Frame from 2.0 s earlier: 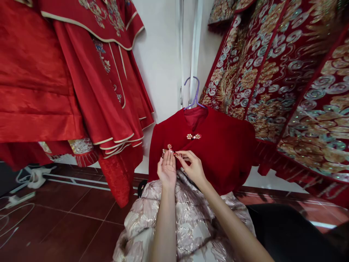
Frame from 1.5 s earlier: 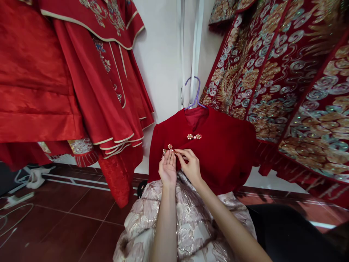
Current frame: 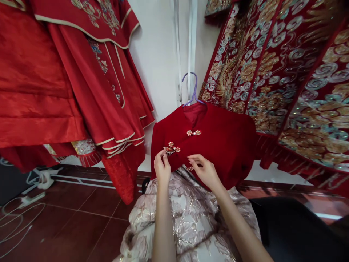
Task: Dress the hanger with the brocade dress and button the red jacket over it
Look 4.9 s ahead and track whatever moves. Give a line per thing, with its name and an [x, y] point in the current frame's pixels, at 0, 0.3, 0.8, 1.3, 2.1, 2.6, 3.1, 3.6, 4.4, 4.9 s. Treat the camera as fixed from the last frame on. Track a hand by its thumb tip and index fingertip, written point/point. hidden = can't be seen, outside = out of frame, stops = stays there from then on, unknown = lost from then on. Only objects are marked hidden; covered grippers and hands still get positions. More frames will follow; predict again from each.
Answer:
left hand: [166, 154]/[166, 150] [162, 163]/[164, 163] [168, 168]/[170, 165] [172, 167]/[173, 164] [174, 168]/[174, 165] [160, 163]/[159, 159] [174, 170]/[176, 164] [176, 169]/[176, 167] [178, 168]/[176, 167] [177, 155]/[177, 156]
right hand: [192, 161]/[189, 158] [196, 171]/[194, 164] [190, 172]/[190, 169] [178, 165]/[177, 163] [178, 164]/[176, 163] [192, 169]/[190, 165] [183, 174]/[182, 165] [182, 175]/[180, 168] [182, 174]/[180, 169] [187, 176]/[190, 171]

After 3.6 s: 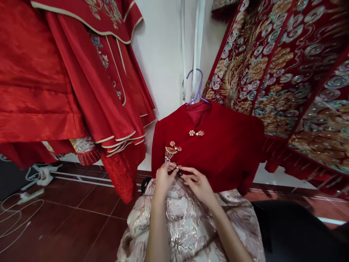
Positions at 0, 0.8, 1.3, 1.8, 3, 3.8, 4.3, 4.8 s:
red velvet jacket: [207, 145] [206, 145] [207, 145] [208, 145] [216, 142] [216, 143] [209, 123] [210, 126]
left hand: [178, 169]/[177, 167] [179, 168]/[177, 168] [179, 155]/[179, 156] [179, 147]/[179, 146] [202, 131]/[201, 134] [178, 139]/[173, 142] [172, 129]/[172, 134] [172, 128]/[167, 129]
right hand: [184, 176]/[182, 168] [184, 175]/[182, 169] [189, 177]/[193, 172] [190, 175]/[194, 172] [211, 173]/[223, 177] [193, 142]/[214, 124] [232, 127]/[247, 114] [242, 116]/[256, 111]

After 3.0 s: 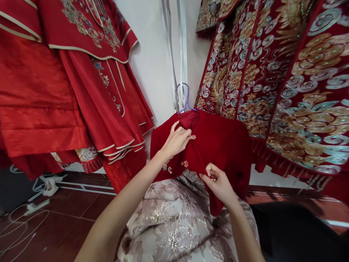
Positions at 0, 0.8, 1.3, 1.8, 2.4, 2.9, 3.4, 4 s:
red velvet jacket: [203, 147] [204, 148] [197, 130] [195, 133] [201, 136] [159, 180] stops
pale pink brocade dress: [183, 220] [183, 220] [183, 220] [183, 220] [195, 221] [196, 221] [195, 219] [196, 224]
purple wire hanger: [187, 108] [187, 108] [187, 108] [187, 108] [187, 108] [189, 119] stops
left hand: [191, 138]/[191, 140] [172, 145]/[168, 148] [167, 137]/[167, 141] [165, 136]/[162, 136] [165, 132]/[159, 133] [167, 131]/[159, 135] [152, 134]/[152, 133] unknown
right hand: [200, 175]/[211, 179] [183, 148]/[203, 131] [218, 133]/[230, 120] [225, 123]/[238, 117] [232, 104]/[231, 121] [221, 123]/[234, 118] [241, 134]/[239, 140] [250, 167]/[245, 160]

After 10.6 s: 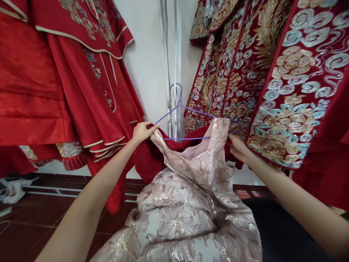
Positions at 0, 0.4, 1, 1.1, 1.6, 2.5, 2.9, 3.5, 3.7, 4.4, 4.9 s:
red velvet jacket: hidden [194, 133] [185, 133] [185, 131] [186, 131] [196, 133] [197, 141] [195, 139] [196, 138] [196, 149] [194, 147]
pale pink brocade dress: [188, 204] [186, 204] [184, 221] stops
purple wire hanger: [183, 115] [183, 114] [181, 106] stops
left hand: [157, 126]/[155, 127] [156, 130]/[153, 126] [147, 122]/[145, 125] [145, 116]/[147, 115] [164, 132]/[162, 134] [163, 137]/[160, 138] [164, 137]/[161, 139] [163, 137]/[162, 139] [163, 138]/[161, 140] [164, 137]/[162, 140] [166, 144]/[164, 142]

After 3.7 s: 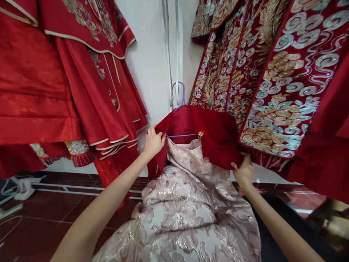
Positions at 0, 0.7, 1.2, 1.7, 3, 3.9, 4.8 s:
red velvet jacket: [197, 135] [197, 145] [195, 143] [195, 143] [192, 144] [194, 143] [193, 146]
left hand: [165, 135]/[163, 137] [166, 134]/[164, 137] [168, 141]/[166, 139] [183, 133]/[183, 130] [188, 138]/[186, 138] [191, 138]/[191, 138] [181, 151]/[182, 148]
right hand: [233, 163]/[239, 153] [240, 218]/[225, 211] [192, 133]/[193, 129] [192, 141]/[193, 140] [191, 136]/[189, 133] [191, 138]/[193, 131] [198, 160]/[192, 151]

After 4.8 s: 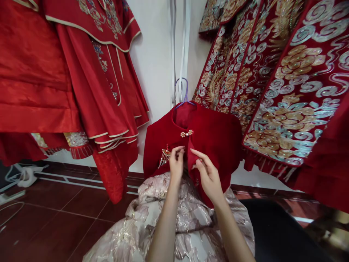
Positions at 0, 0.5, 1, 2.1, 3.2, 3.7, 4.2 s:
left hand: [180, 150]/[182, 147] [170, 154]/[167, 150] [169, 153]/[168, 149] [161, 157]/[163, 154] [171, 168]/[173, 165] stops
right hand: [198, 161]/[192, 151] [182, 156]/[183, 153] [174, 150]/[171, 148] [187, 161]/[184, 159] [177, 168]/[176, 166] [180, 167]/[179, 166] [180, 168]/[179, 166]

